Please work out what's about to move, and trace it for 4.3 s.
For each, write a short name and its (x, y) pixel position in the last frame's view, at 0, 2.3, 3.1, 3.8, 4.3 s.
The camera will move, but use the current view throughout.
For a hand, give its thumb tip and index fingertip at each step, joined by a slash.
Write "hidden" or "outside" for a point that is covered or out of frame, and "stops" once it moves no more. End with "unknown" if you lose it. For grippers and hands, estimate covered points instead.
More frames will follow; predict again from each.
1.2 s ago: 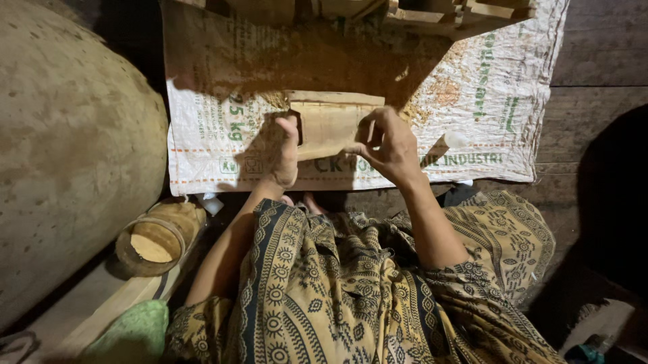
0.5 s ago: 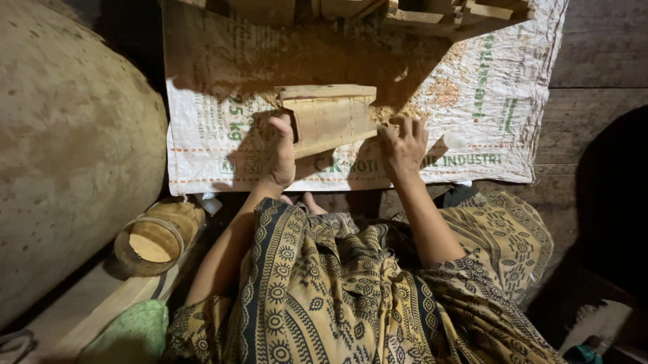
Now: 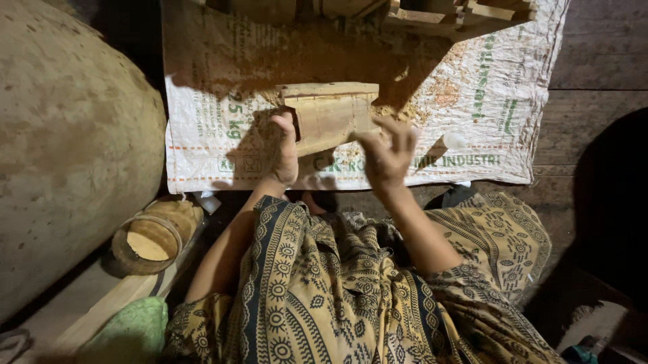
right hand: (357, 134)/(356, 134) (329, 148)/(326, 147) (315, 172)/(312, 150) (361, 184)/(361, 179) (444, 134)/(455, 130)

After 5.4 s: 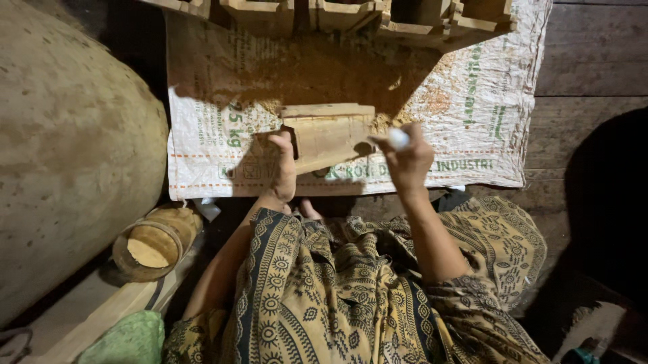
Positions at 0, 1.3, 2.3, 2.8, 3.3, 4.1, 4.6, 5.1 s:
small white glue bottle: (398, 140) (308, 181) (307, 184) (310, 182) (324, 176) (345, 169) (355, 165) (363, 161)
left hand: (281, 141)/(290, 126) (280, 143)/(290, 126) (281, 143)/(288, 126) (280, 146)/(287, 126) (278, 138)/(282, 118) (265, 139)/(274, 121) stops
right hand: (369, 139)/(396, 134) (321, 182)/(322, 173) (319, 186)/(320, 179) (323, 184)/(324, 178) (331, 178)/(334, 172) (348, 170)/(349, 165) (357, 166)/(359, 161) (364, 160)/(367, 156)

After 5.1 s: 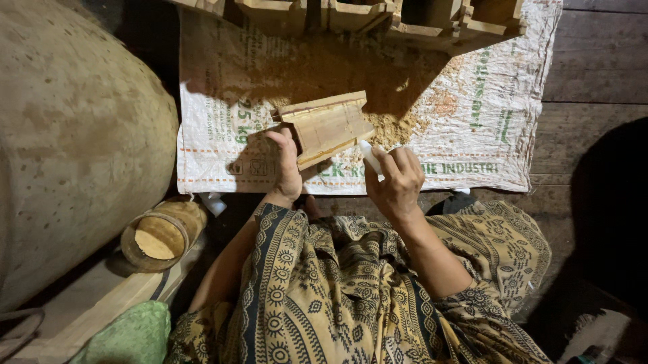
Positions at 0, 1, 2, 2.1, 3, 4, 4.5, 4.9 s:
small tapered wooden box: (324, 127) (320, 128) (303, 120) (294, 112) (278, 121) (302, 123) (245, 122) (248, 119)
small white glue bottle: (371, 158) (375, 155) (426, 141) (436, 142) (452, 141) (446, 140) stops
left hand: (268, 138)/(279, 119) (264, 141)/(273, 121) (288, 131)/(267, 109) (284, 127)/(267, 98) (271, 159)/(242, 156) (305, 164)/(277, 139) (198, 130)/(228, 120) (195, 132)/(222, 117)
right hand: (370, 159)/(374, 154) (374, 157)/(378, 153) (415, 145)/(427, 136) (427, 144)/(438, 134) (446, 141)/(456, 136) (379, 134)/(383, 128) (343, 160)/(348, 139) (310, 181)/(311, 141)

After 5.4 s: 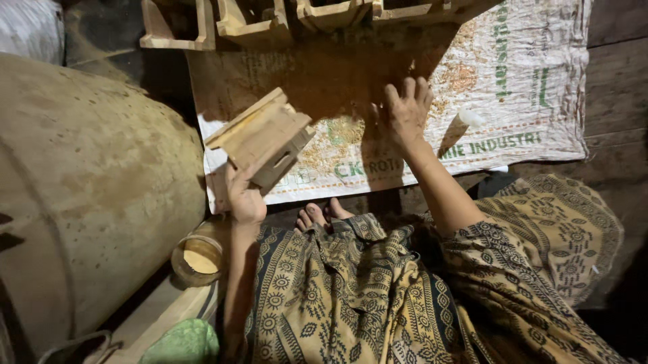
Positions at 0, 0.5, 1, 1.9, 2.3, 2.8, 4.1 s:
small tapered wooden box: (263, 139) (291, 137) (307, 135) (314, 142) (316, 146) (317, 147) (325, 147)
left hand: (251, 164)/(241, 143) (272, 157)/(269, 142) (290, 162)/(284, 147) (299, 164)/(297, 153) (298, 158)/(283, 147) (299, 163)/(291, 146) (321, 175)/(286, 149)
right hand: (372, 106)/(386, 93) (377, 109)/(380, 107) (348, 144)/(354, 135) (350, 152)/(354, 142) (357, 154)/(363, 138) (355, 153)/(363, 141) (390, 122)/(389, 114)

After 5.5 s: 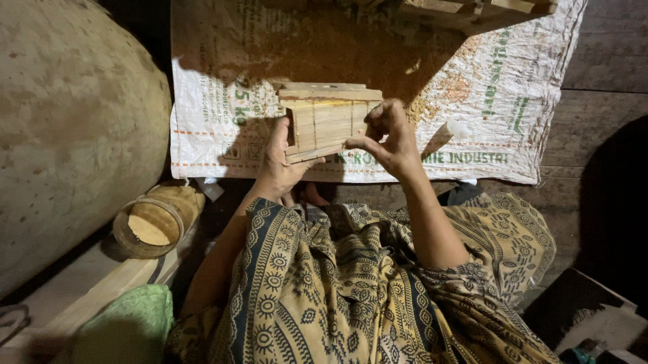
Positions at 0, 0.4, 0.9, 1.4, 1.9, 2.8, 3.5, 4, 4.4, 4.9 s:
small tapered wooden box: (327, 121) (329, 122) (327, 122) (304, 107) (313, 110) (325, 107) (326, 102) stops
left hand: (325, 159)/(296, 118) (325, 155)/(295, 118) (325, 156)/(294, 119) (307, 145)/(274, 112) (319, 148)/(282, 117) (315, 152)/(290, 116) (319, 140)/(289, 110) (315, 142)/(283, 109) (315, 138)/(294, 112) (318, 142)/(290, 114)
right hand: (354, 139)/(379, 118) (347, 146)/(375, 117) (342, 136)/(368, 115) (414, 110)/(414, 103) (379, 106)/(386, 108) (313, 156)/(317, 132) (324, 152)/(327, 121) (322, 146)/(326, 113) (307, 166)/(305, 142) (315, 152)/(316, 126)

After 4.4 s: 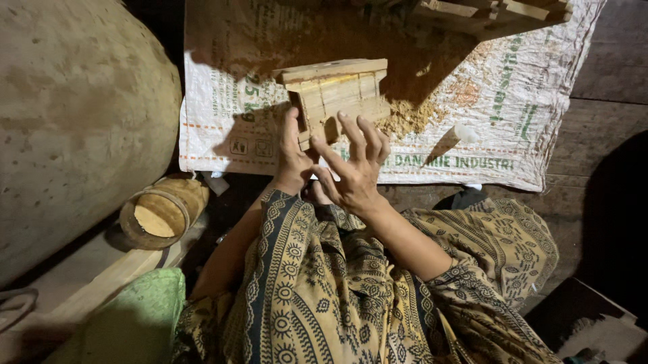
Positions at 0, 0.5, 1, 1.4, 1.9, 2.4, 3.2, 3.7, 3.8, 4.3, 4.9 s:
small tapered wooden box: (335, 101) (335, 100) (332, 96) (337, 96) (332, 97) (328, 96) (329, 96) (322, 95) (324, 98) (339, 102) (334, 100)
left hand: (321, 136)/(302, 109) (324, 140)/(297, 111) (320, 133)/(297, 104) (323, 137)/(299, 107) (312, 139)/(292, 110) (310, 139)/(290, 104) (321, 145)/(295, 107) (305, 137)/(281, 105) (309, 138)/(285, 106) (328, 137)/(304, 107) (315, 140)/(297, 109)
right hand: (313, 164)/(312, 140) (322, 151)/(323, 125) (304, 169)/(302, 141) (312, 161)/(311, 129) (303, 171)/(297, 144) (316, 160)/(309, 131) (302, 164)/(295, 134) (384, 117)/(384, 117) (384, 118)/(388, 121) (321, 137)/(321, 137) (309, 168)/(306, 148)

